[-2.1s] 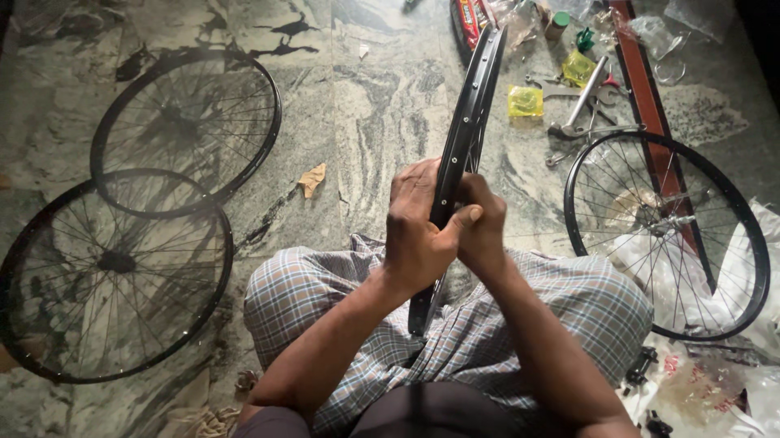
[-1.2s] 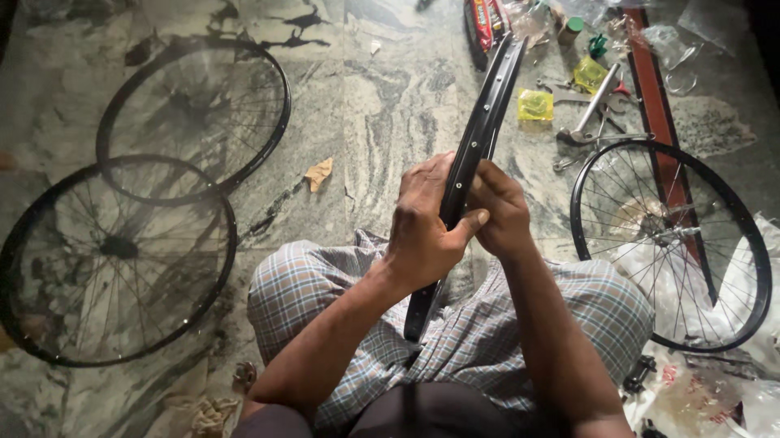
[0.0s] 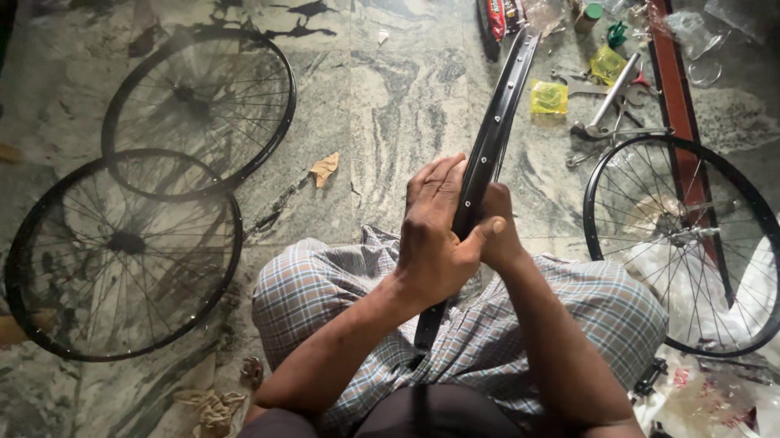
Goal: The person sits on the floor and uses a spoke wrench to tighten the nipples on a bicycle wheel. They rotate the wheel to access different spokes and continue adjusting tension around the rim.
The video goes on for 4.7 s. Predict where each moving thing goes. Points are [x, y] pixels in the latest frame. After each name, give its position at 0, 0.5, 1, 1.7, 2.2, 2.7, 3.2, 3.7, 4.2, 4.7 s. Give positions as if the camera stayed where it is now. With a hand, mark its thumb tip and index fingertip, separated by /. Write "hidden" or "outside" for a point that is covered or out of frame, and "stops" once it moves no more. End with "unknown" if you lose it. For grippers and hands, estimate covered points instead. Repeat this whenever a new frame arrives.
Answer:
small metal spoke wrench: hidden [489, 207] hidden hidden [482, 195] [484, 206] [487, 219] [480, 210] [473, 201] hidden
left hand: [497, 222]/[462, 161] [498, 222]/[468, 163] [499, 218]/[467, 158] [500, 231]/[480, 181] [484, 227]/[479, 190] [494, 222]/[472, 161] [502, 229]/[479, 170] [505, 227]/[469, 165] [496, 216]/[471, 170] [493, 226]/[466, 161]
right hand: [452, 207]/[459, 195] [472, 206]/[477, 187] [470, 207]/[467, 187] [485, 213]/[480, 213] [479, 195]/[484, 185] [482, 197]/[476, 180] [473, 218]/[476, 205] [482, 223]/[458, 196] [465, 206]/[472, 197] [470, 197]/[468, 181]

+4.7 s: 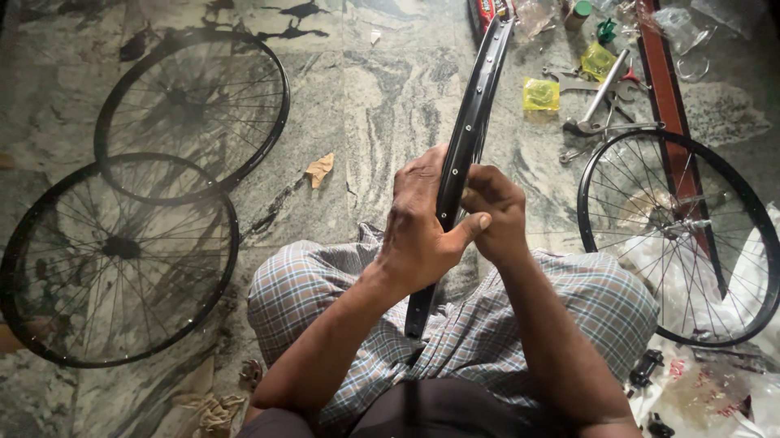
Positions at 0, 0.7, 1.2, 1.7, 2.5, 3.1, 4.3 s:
black spoked bicycle wheel: [458, 176] [457, 181] [460, 180] [462, 186] [469, 155] [484, 159] [483, 172]
small metal spoke wrench: hidden hidden hidden hidden [469, 187] [482, 195] hidden
left hand: [485, 217]/[457, 152] [481, 210]/[455, 150] [485, 208]/[462, 151] [486, 215]/[469, 169] [476, 213]/[450, 165] [501, 212]/[481, 148] [512, 225]/[473, 160]
right hand: [463, 190]/[460, 173] [456, 214]/[455, 201] [468, 195]/[454, 179] [465, 202]/[471, 201] [467, 195]/[467, 178] [487, 203]/[479, 191] [455, 200]/[461, 191]

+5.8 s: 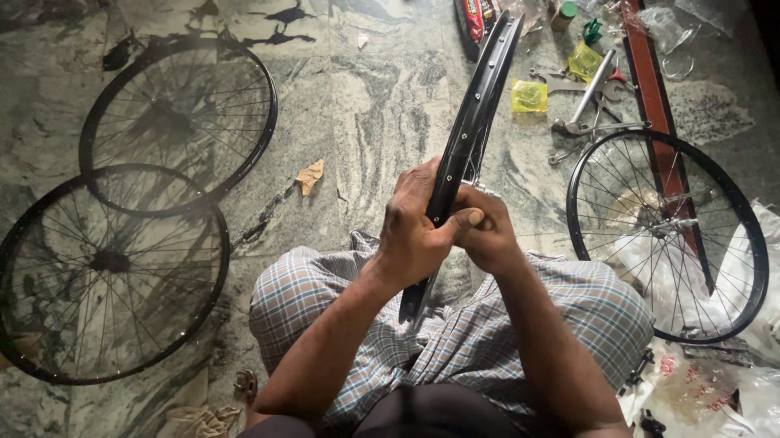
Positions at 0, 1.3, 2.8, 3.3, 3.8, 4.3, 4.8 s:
black spoked bicycle wheel: [456, 170] [445, 178] [447, 182] [460, 187] [464, 189] [458, 187] [452, 192]
small metal spoke wrench: hidden hidden [463, 193] [469, 204] [474, 217] hidden hidden
left hand: [478, 215]/[454, 161] [463, 219]/[430, 159] [464, 234]/[444, 181] [485, 229]/[455, 164] [490, 233]/[462, 170] [483, 228]/[453, 164] [477, 224]/[456, 173]
right hand: [451, 223]/[440, 205] [442, 214]/[439, 194] [457, 199]/[464, 185] [468, 218]/[448, 183] [456, 197]/[475, 207] [466, 203]/[461, 184] [449, 206]/[461, 211]

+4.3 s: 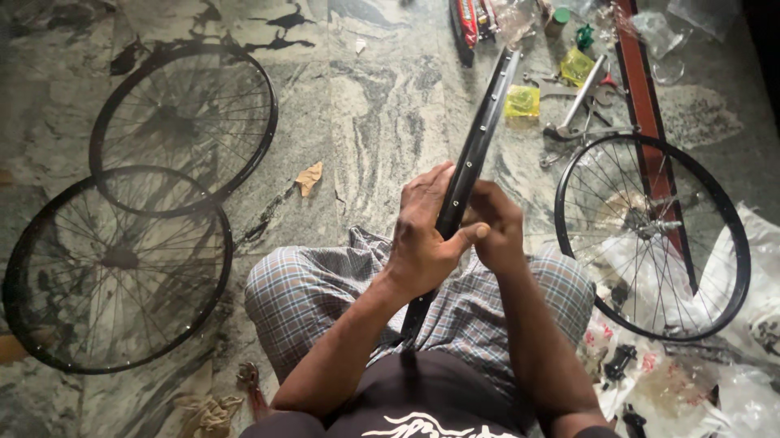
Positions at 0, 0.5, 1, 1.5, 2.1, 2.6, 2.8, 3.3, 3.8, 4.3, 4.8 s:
black spoked bicycle wheel: [461, 191] [455, 195] [467, 177] [494, 196] [486, 198] [487, 200] [492, 201] [462, 194] [459, 193] [470, 191] [469, 194]
small metal spoke wrench: hidden hidden hidden hidden hidden [490, 229] [491, 235] [481, 193] [466, 200] [475, 208] [484, 217]
left hand: [484, 230]/[456, 169] [478, 227]/[459, 177] [470, 232]/[455, 181] [515, 240]/[487, 169] [506, 242]/[492, 179] [504, 246]/[485, 180] [508, 253]/[489, 191] [476, 212]/[460, 162] [480, 217]/[464, 175] [493, 223]/[454, 162] [493, 230]/[467, 171]
right hand: [467, 206]/[462, 188] [451, 209]/[462, 214] [464, 207]/[461, 196] [486, 209]/[486, 186] [475, 218]/[481, 214] [469, 226]/[479, 205] [468, 222]/[482, 220] [478, 204]/[481, 196] [470, 207]/[461, 189] [452, 206]/[461, 196] [464, 211]/[473, 206]

